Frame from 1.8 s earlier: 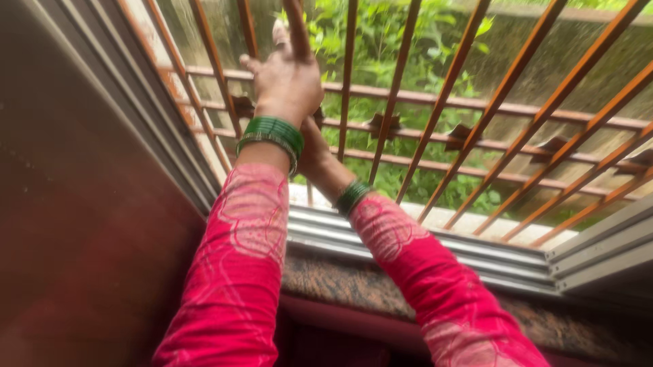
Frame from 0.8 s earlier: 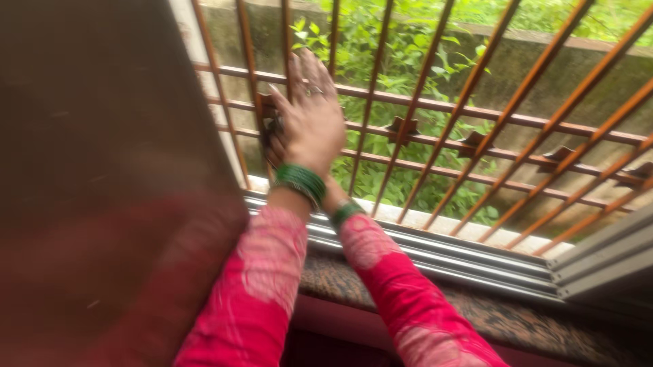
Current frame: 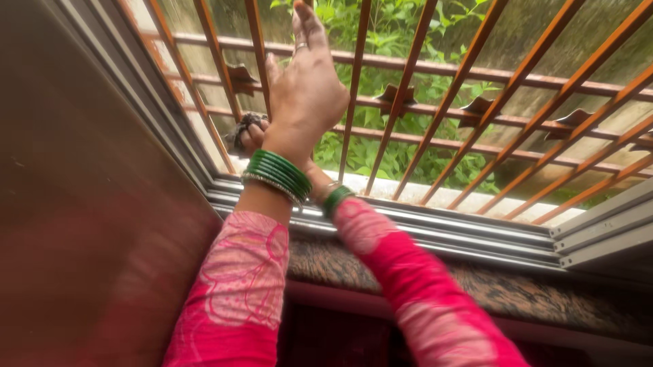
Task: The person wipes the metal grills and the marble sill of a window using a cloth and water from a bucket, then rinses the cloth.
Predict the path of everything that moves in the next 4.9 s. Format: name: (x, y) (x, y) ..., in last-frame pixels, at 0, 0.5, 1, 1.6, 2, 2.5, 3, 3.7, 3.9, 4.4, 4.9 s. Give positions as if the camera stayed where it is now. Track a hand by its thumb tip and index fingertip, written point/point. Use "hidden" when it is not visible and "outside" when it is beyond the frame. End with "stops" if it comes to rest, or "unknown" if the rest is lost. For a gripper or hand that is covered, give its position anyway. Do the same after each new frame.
small dark checked rag: (243, 133) (239, 129) (284, 109) (329, 137) (327, 131) (360, 150) (400, 136) (447, 152) (418, 161) (480, 175) (471, 180)
left hand: (320, 84)/(293, 7) (328, 88)/(299, 11) (278, 123)/(246, 107) (301, 128)/(280, 110) (307, 124)/(292, 106) (343, 137)/(335, 113) (383, 135)/(380, 85) (376, 132)/(377, 85) (376, 138)/(382, 89) (485, 134)/(485, 83) (496, 131)/(488, 79)
right hand: (251, 150)/(242, 129) (243, 122)/(249, 107) (291, 118)/(287, 100) (330, 161)/(325, 143) (331, 145)/(331, 140) (359, 134)/(361, 130) (407, 146)/(409, 137) (449, 164)/(448, 149) (428, 143)/(435, 136) (479, 176)/(481, 157) (481, 173)/(483, 157)

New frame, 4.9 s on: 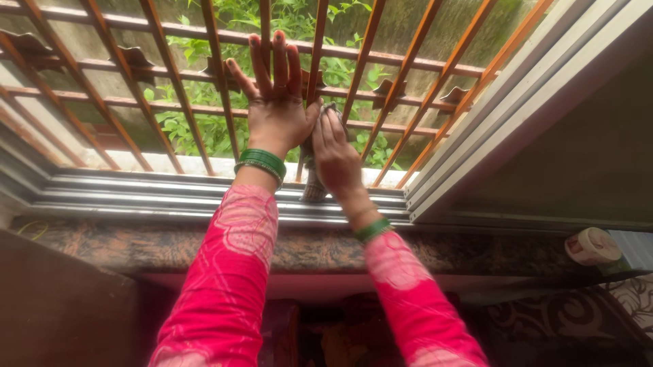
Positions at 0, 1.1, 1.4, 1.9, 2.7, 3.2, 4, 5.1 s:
small dark checked rag: (316, 148) (387, 149) (374, 141) (379, 181) (317, 171) (282, 173) (223, 143) (121, 123)
left hand: (326, 98)/(287, 43) (322, 94)/(290, 47) (322, 93)/(289, 49) (317, 92)/(288, 49) (296, 159)/(281, 115) (250, 200)/(193, 163) (245, 228)/(177, 174) (208, 225)/(133, 186)
right hand: (324, 140)/(324, 125) (382, 151)/(394, 126) (365, 142)/(390, 109) (398, 171)/(397, 153) (336, 166)/(329, 154) (304, 170)/(294, 158) (239, 147)/(229, 134) (151, 133)/(129, 121)

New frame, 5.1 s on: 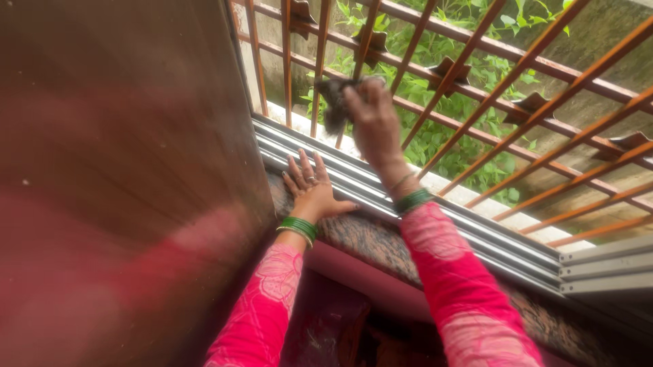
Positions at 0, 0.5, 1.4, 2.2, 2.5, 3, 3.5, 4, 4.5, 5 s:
small dark checked rag: (338, 99) (303, 71) (276, 123) (267, 127) (351, 168) (488, 234) (440, 224) (396, 216) (339, 187) (215, 153)
left hand: (356, 209)/(311, 152) (357, 208)/(313, 152) (350, 202)/(321, 156) (338, 201)/(318, 166) (348, 229)/(325, 197) (336, 261)/(325, 228) (293, 298)/(284, 272) (342, 270)/(338, 249) (326, 237)/(321, 202) (320, 243)/(310, 238)
right hand: (355, 114)/(345, 99) (322, 94)/(311, 76) (279, 118)/(280, 118) (280, 144)/(281, 141) (366, 177)/(362, 177) (499, 221)/(494, 220) (265, 146)/(263, 129) (400, 238)/(403, 209) (356, 191)/(345, 176) (226, 177)/(213, 164)

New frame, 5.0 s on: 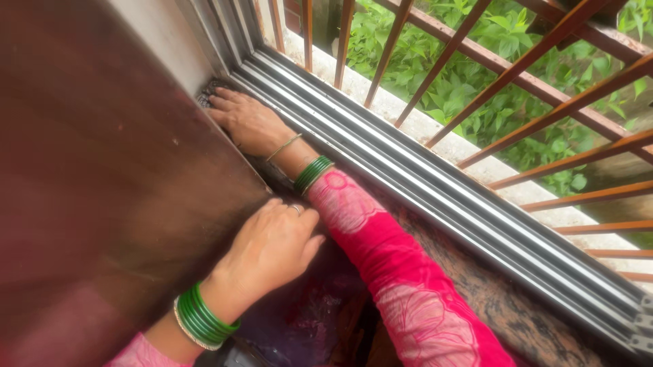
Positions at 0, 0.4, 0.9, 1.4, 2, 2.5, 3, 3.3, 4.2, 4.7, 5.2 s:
small dark checked rag: (209, 96) (286, 175) (415, 196) (439, 219) (359, 217) (465, 309) (509, 321) (483, 317) (537, 359) outside outside
yellow rubber band: hidden hidden (369, 217) (386, 263) (379, 297) (374, 326) (329, 355) outside outside outside hidden
left hand: (319, 238)/(307, 231) (316, 245)/(303, 240) (352, 234)/(346, 223) (373, 262)/(367, 257) (340, 340)/(344, 334) (354, 328)/(361, 331) (316, 366)/(330, 366) outside outside outside outside
right hand: (222, 127)/(206, 109) (327, 185)/(302, 181) (430, 194)/(417, 183) (463, 214)/(453, 195) (374, 238)/(364, 202) (482, 329)/(493, 307) (502, 342)/(540, 341) (491, 342)/(521, 320) outside outside outside

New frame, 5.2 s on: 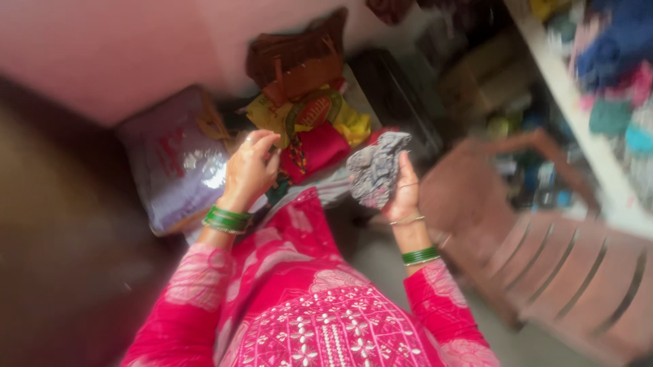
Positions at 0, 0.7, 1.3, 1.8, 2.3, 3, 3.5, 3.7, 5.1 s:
small dark checked rag: (375, 169) (315, 267) outside outside outside hidden hidden hidden hidden
left hand: (275, 155)/(276, 141) outside outside outside outside outside outside outside outside
right hand: (405, 152)/(376, 148) (318, 268)/(302, 267) outside outside outside outside outside outside outside

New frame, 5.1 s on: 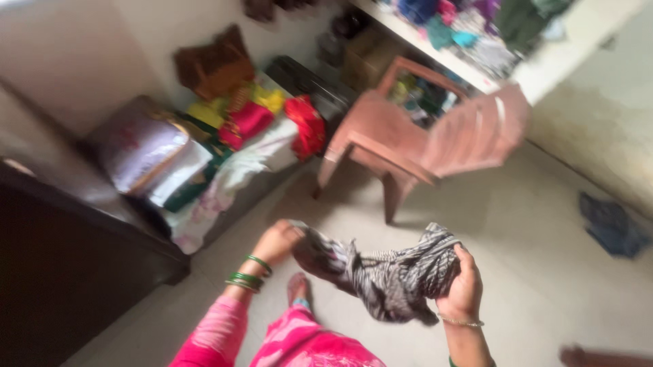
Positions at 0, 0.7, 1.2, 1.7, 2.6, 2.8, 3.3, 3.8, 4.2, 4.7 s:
larger black-and-white striped cloth: (383, 277) (298, 114) (252, 2) outside outside outside outside outside outside outside
brown plastic armchair: (418, 138) (386, 97) (339, 45) hidden hidden hidden hidden hidden hidden hidden
left hand: (299, 236)/(299, 228) (289, 108)/(292, 95) outside outside outside outside outside outside outside outside
right hand: (463, 250)/(444, 237) (358, 121)/(359, 114) (292, 73)/(283, 34) (205, 5)/outside outside outside outside outside outside outside

